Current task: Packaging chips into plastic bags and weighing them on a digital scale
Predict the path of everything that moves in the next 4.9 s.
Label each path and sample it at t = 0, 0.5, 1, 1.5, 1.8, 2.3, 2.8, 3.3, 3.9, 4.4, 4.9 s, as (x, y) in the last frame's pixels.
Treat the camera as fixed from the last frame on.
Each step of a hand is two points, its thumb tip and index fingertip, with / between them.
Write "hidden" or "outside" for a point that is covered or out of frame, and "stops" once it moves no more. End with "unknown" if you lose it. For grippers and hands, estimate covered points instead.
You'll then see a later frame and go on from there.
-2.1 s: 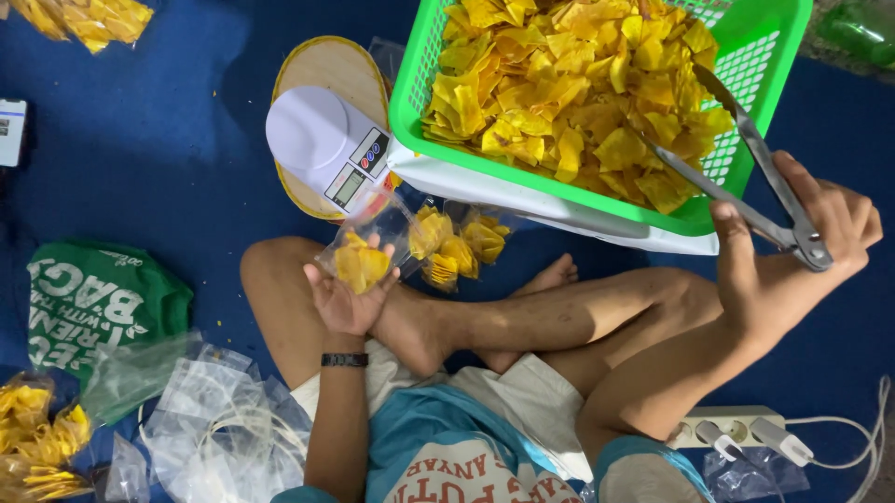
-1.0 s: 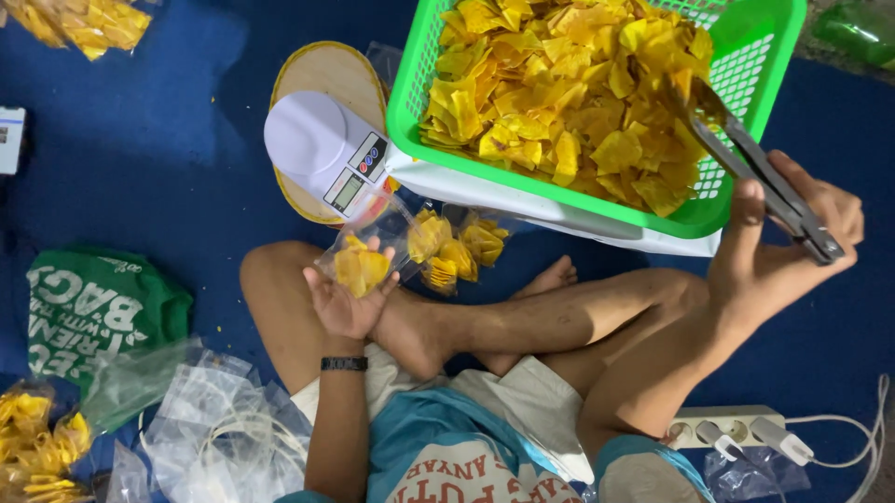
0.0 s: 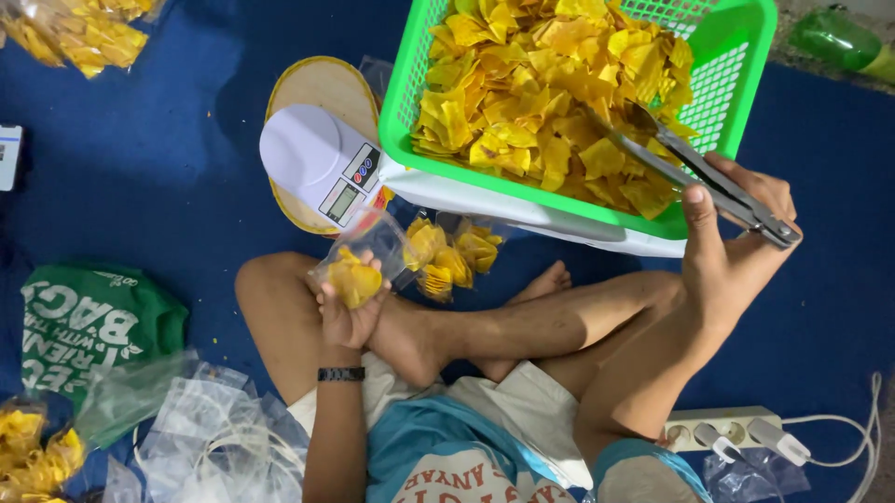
metal tongs: (699, 176) (701, 177) (714, 185) (683, 190) (639, 204) (521, 275) (521, 274) (495, 287) (438, 290) (422, 290) (430, 288)
small clear plastic bag of chips: (358, 267) (361, 269) (360, 267) (363, 273) (365, 277) (366, 284) (366, 285) (368, 289) (378, 290) (384, 293) (387, 296)
left hand: (326, 287)/(347, 253) (324, 287)/(358, 255) (326, 288)/(358, 255) (337, 292)/(361, 258) (339, 298)/(356, 262) (338, 304)/(362, 263) (331, 302)/(360, 264) (336, 307)/(364, 267) (349, 307)/(371, 265) (374, 312)/(389, 256) (396, 318)/(395, 262)
right hand: (690, 185)/(710, 163) (690, 188)/(712, 163) (717, 199)/(730, 175) (683, 201)/(702, 173) (722, 246)/(711, 220) (526, 278)/(528, 259) (523, 273)/(527, 260) (491, 291)/(494, 267) (433, 288)/(445, 271) (426, 287)/(441, 269) (426, 296)/(436, 271)

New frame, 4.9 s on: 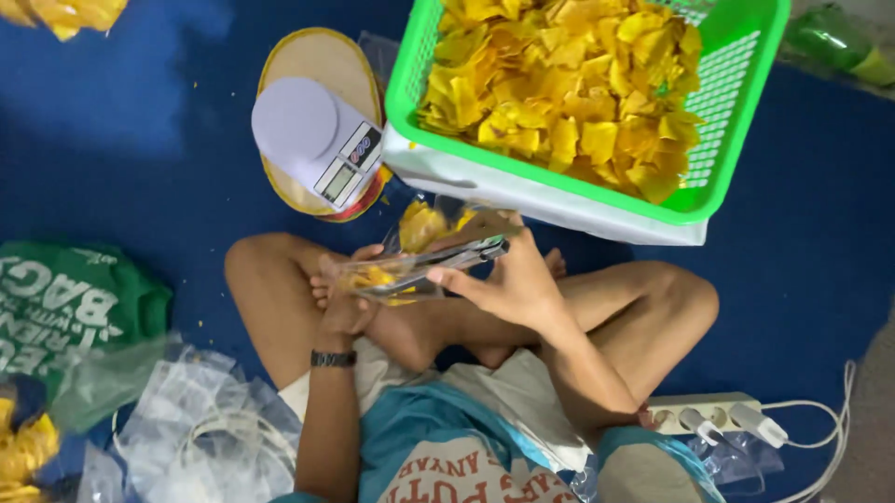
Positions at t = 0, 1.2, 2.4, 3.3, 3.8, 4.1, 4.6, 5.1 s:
metal tongs: (434, 265) (450, 269) (461, 265) (489, 260) (624, 198) (688, 129) (724, 57) (654, 71)
small clear plastic bag of chips: (380, 279) (377, 275) (369, 275) (322, 277) (320, 265) (320, 276) (361, 274) (360, 270)
left hand: (390, 301)/(388, 245) (387, 301)/(362, 254) (352, 293)/(355, 243) (284, 294)/(330, 246) (303, 285)/(320, 253) (310, 290)/(330, 245) (316, 266)/(337, 242) (321, 261)/(347, 237)
right hand: (430, 274)/(440, 248) (444, 286)/(444, 254) (459, 276)/(462, 252) (494, 301)/(495, 221) (616, 249)/(653, 180) (682, 148)/(728, 116) (726, 51)/(755, 28) (637, 78)/(663, 52)

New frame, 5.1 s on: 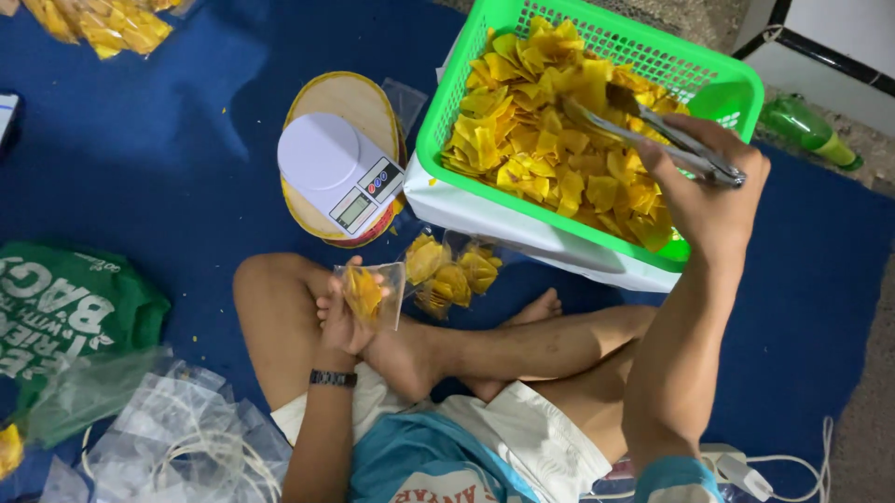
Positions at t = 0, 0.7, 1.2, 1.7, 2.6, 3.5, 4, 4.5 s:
metal tongs: (657, 136) (748, 202) (685, 218) (674, 232) (663, 215) (668, 213) (658, 208) (686, 221)
right hand: (644, 140)/(665, 121) (741, 211)/(757, 188) (669, 225)/(702, 194) (653, 254)/(692, 202) (634, 223)/(667, 186) (646, 213)/(664, 184) (633, 208)/(653, 180) (685, 228)/(698, 205)

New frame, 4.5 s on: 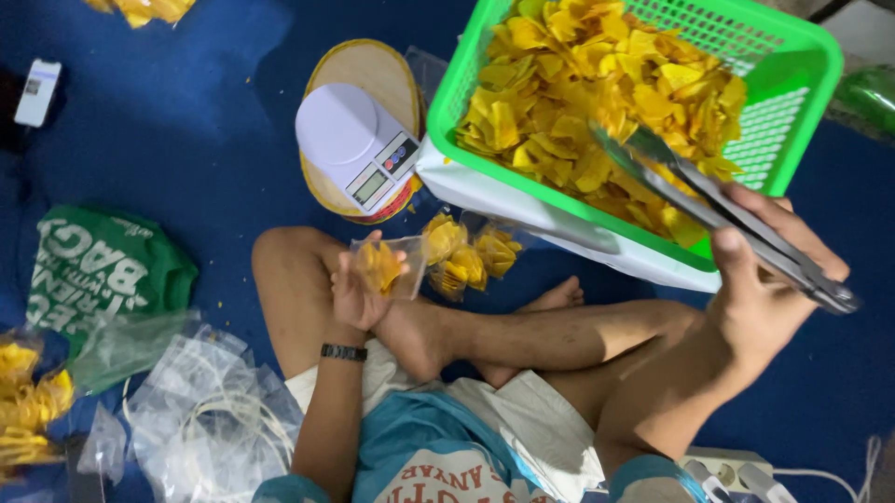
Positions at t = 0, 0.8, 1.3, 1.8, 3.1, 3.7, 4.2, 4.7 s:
metal tongs: (724, 217) (520, 270) (550, 266) (469, 282) (466, 286) (470, 285) (482, 285) (658, 253)
small clear plastic bag of chips: (385, 267) (397, 266) (395, 261) (411, 271) (383, 272) (388, 272) (387, 273) (374, 275)
left hand: (342, 257)/(378, 235) (367, 270)/(381, 244) (357, 268)/(377, 243) (387, 270)/(386, 250) (369, 291)/(369, 247) (371, 286)/(374, 242) (375, 284)/(373, 243) (353, 277)/(364, 256)
right hand: (721, 225)/(741, 198) (512, 277)/(504, 258) (535, 273)/(530, 251) (455, 289)/(445, 265) (458, 300)/(449, 268) (460, 303)/(455, 264) (471, 302)/(464, 264) (619, 288)/(671, 220)

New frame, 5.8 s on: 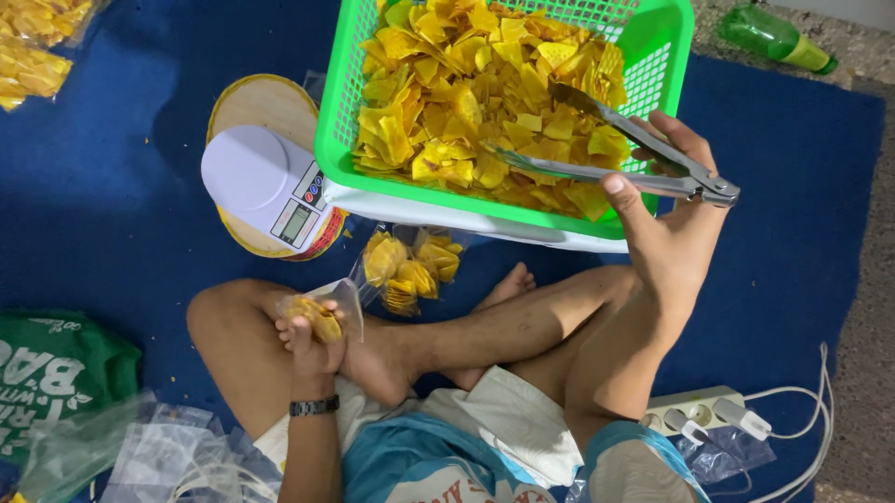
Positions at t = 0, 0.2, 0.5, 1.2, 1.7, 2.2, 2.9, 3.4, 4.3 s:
metal tongs: (629, 156) (628, 156) (636, 159) (683, 153) (633, 165) (651, 174) (676, 171) (688, 168) (677, 171)
small clear plastic bag of chips: (322, 314) (323, 315) (323, 315) (322, 298) stops
left hand: (300, 319)/(310, 300) (302, 318)/(307, 301) (297, 318)/(294, 298) (273, 313)/(306, 276) (273, 311)/(304, 269) stops
right hand: (608, 173)/(654, 119) (607, 173)/(647, 123) (613, 174)/(655, 124) (681, 173)/(719, 126) (627, 185)/(654, 137) (651, 174)/(696, 121) (681, 165)/(684, 153) (721, 142)/(696, 161) (664, 169)/(667, 145)

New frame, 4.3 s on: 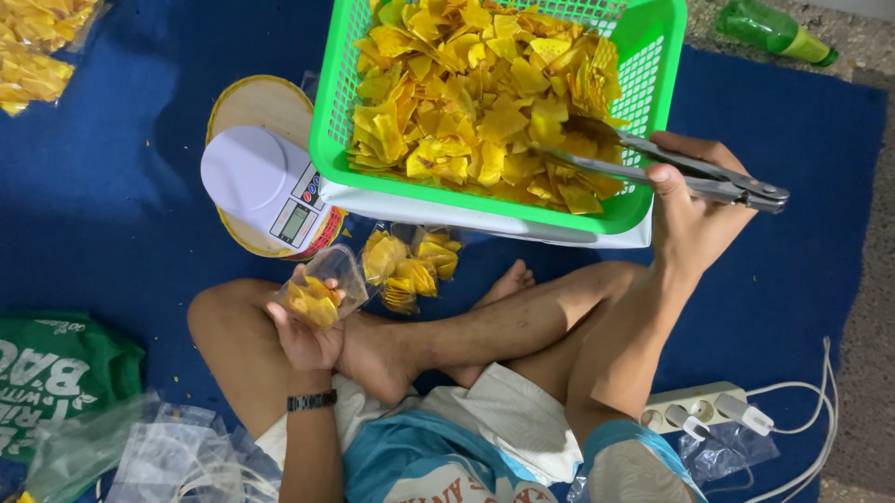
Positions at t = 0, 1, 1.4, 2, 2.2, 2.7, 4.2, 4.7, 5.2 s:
metal tongs: (668, 165) (660, 174) (685, 176) (681, 184) (677, 164) (678, 162) (704, 196) (717, 169) (697, 171)
right hand: (654, 163)/(659, 140) (673, 172)/(668, 162) (712, 178)/(703, 158) (663, 194)/(680, 161) (704, 147)/(685, 147) (703, 144)/(694, 154) (720, 188)/(709, 181) (749, 154)/(765, 160) (705, 151)/(701, 156)

